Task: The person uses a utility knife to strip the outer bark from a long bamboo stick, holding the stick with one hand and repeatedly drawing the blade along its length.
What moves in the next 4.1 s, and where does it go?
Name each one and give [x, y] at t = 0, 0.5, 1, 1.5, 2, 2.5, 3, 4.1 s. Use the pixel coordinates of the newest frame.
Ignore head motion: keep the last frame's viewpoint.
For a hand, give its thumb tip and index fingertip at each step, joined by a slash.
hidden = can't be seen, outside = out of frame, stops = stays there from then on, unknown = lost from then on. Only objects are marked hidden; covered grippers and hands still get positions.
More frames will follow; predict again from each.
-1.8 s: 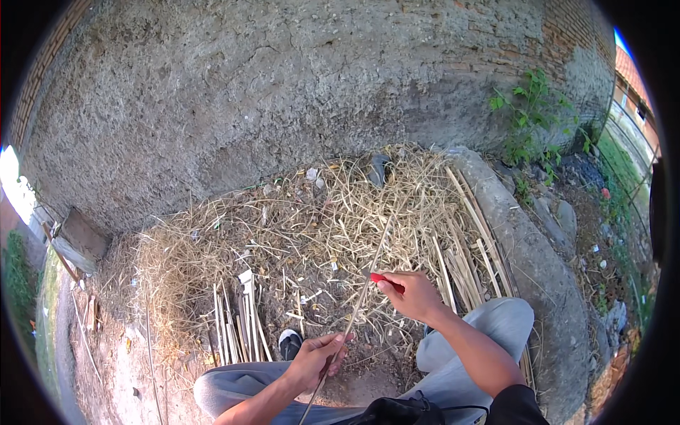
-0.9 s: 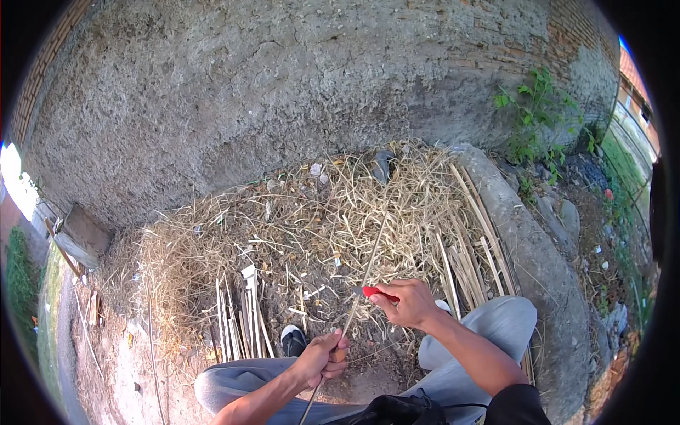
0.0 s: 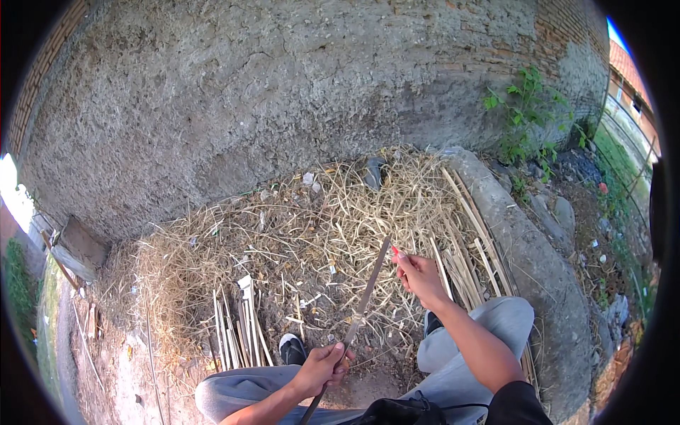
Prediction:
red utility knife: [397, 254] [376, 297] [372, 302] [368, 304] [409, 255] [368, 304] [385, 279] [371, 301]
left hand: [340, 345]/[350, 359] [339, 335]/[349, 355] [340, 329]/[350, 343] [341, 329]/[343, 347] [342, 349]/[342, 366] [338, 329]/[340, 345] [345, 342]/[346, 361] [337, 328]/[337, 346]
right hand: [400, 256]/[392, 263] [373, 301]/[374, 293] [370, 307]/[371, 297] [367, 310]/[373, 300] [408, 256]/[410, 259] [366, 311]/[370, 300] [382, 286]/[389, 279] [368, 307]/[373, 296]

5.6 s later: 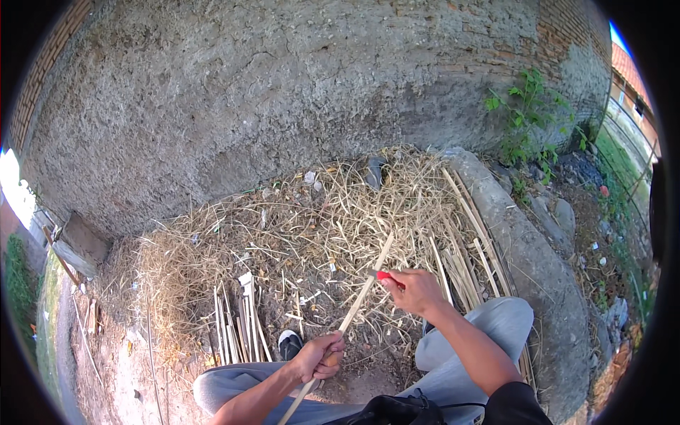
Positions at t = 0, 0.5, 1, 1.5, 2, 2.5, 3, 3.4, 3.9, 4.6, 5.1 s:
long bamboo stick: [343, 327] [341, 327] [344, 341] [342, 328] [356, 337] [342, 326] [357, 337] [347, 328] [347, 335] [341, 324] [342, 322]
red utility knife: [387, 277] [375, 297] [405, 264] [377, 296] [417, 258] [373, 298] [417, 254] [391, 268] [422, 247] [378, 291] [367, 305]
left hand: [337, 331]/[332, 350] [335, 329]/[331, 347] [336, 345]/[330, 364] [336, 328]/[343, 345] [343, 355]/[339, 373] [337, 339]/[340, 347] [343, 355]/[342, 372] [339, 346]/[337, 360] [333, 353]/[331, 369] [333, 336]/[334, 352] [336, 334]/[337, 352]
right hand: [384, 284]/[389, 278] [374, 298]/[376, 291] [404, 269]/[411, 272] [375, 299]/[379, 294] [413, 260]/[416, 262] [371, 303]/[374, 296] [413, 256]/[418, 256] [391, 268]/[390, 262] [421, 247]/[427, 256] [376, 296]/[379, 286] [365, 311]/[369, 298]

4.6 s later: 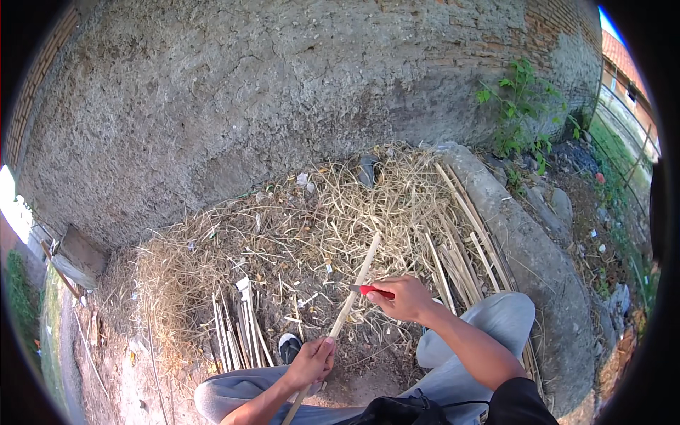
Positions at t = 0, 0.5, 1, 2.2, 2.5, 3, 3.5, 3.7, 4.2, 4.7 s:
long bamboo stick: [338, 326] [338, 324] [354, 340] [337, 333] [328, 325] [335, 325] [336, 351] [334, 360] [352, 317] [376, 301]
red utility knife: [373, 291] [362, 307] [413, 248] [410, 246] [392, 287] [401, 278] [377, 295] [382, 293] [386, 300] [408, 271]
left hand: [330, 339]/[332, 355] [333, 337]/[335, 355] [342, 356]/[342, 373] [329, 344]/[331, 360] [321, 328]/[326, 345] [329, 328]/[334, 344] [337, 329]/[350, 344] [335, 328]/[356, 344] [343, 331]/[348, 347] [337, 335]/[349, 344]
right hand: [371, 297]/[374, 286] [361, 312]/[364, 299] [413, 249]/[416, 253] [411, 246]/[414, 254] [389, 266]/[372, 281] [385, 266]/[382, 275] [358, 292]/[362, 303] [362, 289]/[364, 299] [363, 296]/[363, 302] [393, 264]/[391, 273]

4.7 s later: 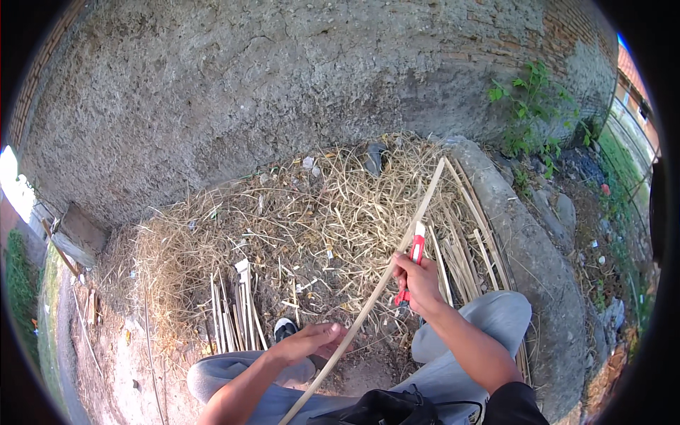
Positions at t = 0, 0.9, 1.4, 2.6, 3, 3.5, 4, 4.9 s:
long bamboo stick: [377, 291] [368, 281] [380, 276] [360, 273] [377, 281] [356, 303] [340, 282] [331, 264]
red utility knife: [412, 262] [395, 274] [411, 256] [375, 278] [410, 242] [409, 239] [406, 262] [426, 243]
left hand: [335, 324]/[347, 333] [344, 325]/[350, 331] [345, 336]/[353, 344] [337, 332]/[343, 346] [329, 363]/[331, 377] [287, 399]/[290, 406] [294, 356]/[301, 372] [270, 383]/[271, 390]
right hand: [397, 254]/[395, 263] [371, 275]/[375, 278] [395, 252]/[394, 256] [371, 283]/[377, 275] [407, 246]/[407, 244] [407, 242]/[410, 242] [404, 238]/[390, 249] [420, 222]/[407, 231]

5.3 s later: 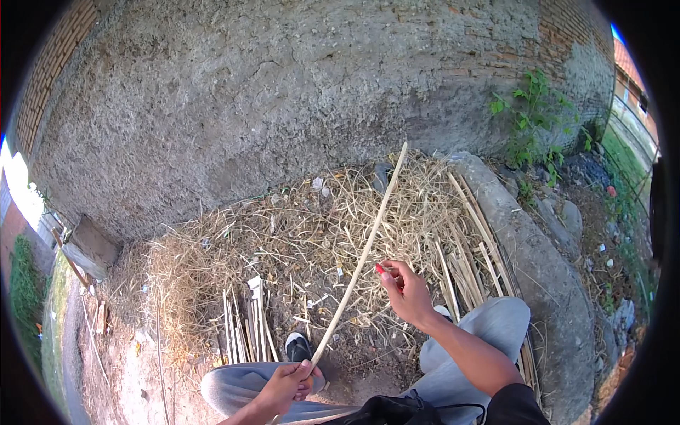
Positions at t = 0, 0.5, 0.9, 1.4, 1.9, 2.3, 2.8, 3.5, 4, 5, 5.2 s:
long bamboo stick: [354, 278] [376, 273] [377, 275] [379, 275] [379, 277] [379, 278] [396, 268] [398, 269] [363, 269] [359, 276] [372, 280]
red utility knife: [385, 273] [399, 281] [397, 282] [398, 281] [399, 281] [400, 281] [421, 259] [422, 258] [370, 287] [367, 287] [400, 263]
left hand: [308, 361]/[319, 375] [326, 362]/[338, 377] [332, 366]/[341, 382] [333, 366]/[342, 382] [330, 368]/[344, 382] [330, 366]/[342, 380] [336, 373]/[344, 378] [353, 364]/[363, 368] [337, 325]/[347, 329] [338, 342]/[339, 345] [335, 348]/[337, 351]
right hand: [386, 275]/[385, 267] [378, 277]/[374, 279] [372, 283]/[376, 289] [373, 283]/[376, 289] [373, 283]/[377, 287] [374, 283]/[378, 286] [399, 257]/[398, 260] [405, 251]/[399, 253] [374, 293]/[373, 278] [366, 296]/[369, 293] [395, 263]/[401, 264]

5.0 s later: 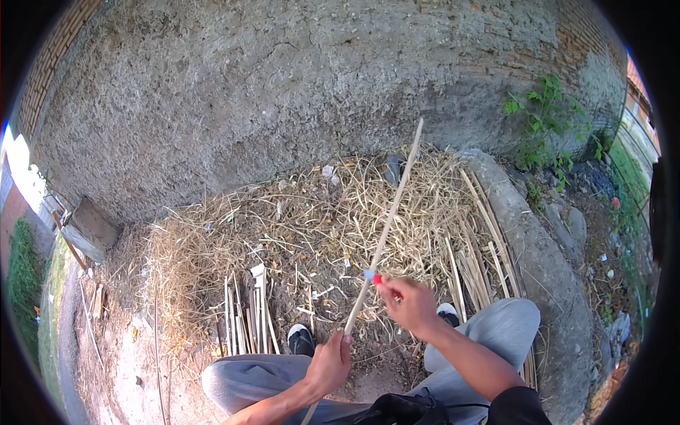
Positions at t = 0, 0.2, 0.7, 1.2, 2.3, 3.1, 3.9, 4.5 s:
long bamboo stick: [372, 270] [385, 274] [369, 266] [388, 272] [366, 263] [360, 265] [368, 268] [366, 270]
red utility knife: [380, 282] [416, 257] [370, 309] [404, 274] [370, 305] [397, 281] [375, 305] [371, 304]
left hand: [348, 339]/[348, 342] [344, 344]/[345, 347] [345, 329]/[348, 338] [350, 339]/[352, 349] [346, 323]/[352, 341] [338, 317]/[345, 332] [345, 318]/[347, 335] [346, 321]/[347, 338]
right hand: [379, 291]/[382, 287] [410, 258]/[416, 259] [367, 313]/[374, 310] [399, 275]/[405, 276] [368, 309]/[370, 301] [390, 282]/[394, 279] [372, 310]/[377, 306] [370, 308]/[373, 303]

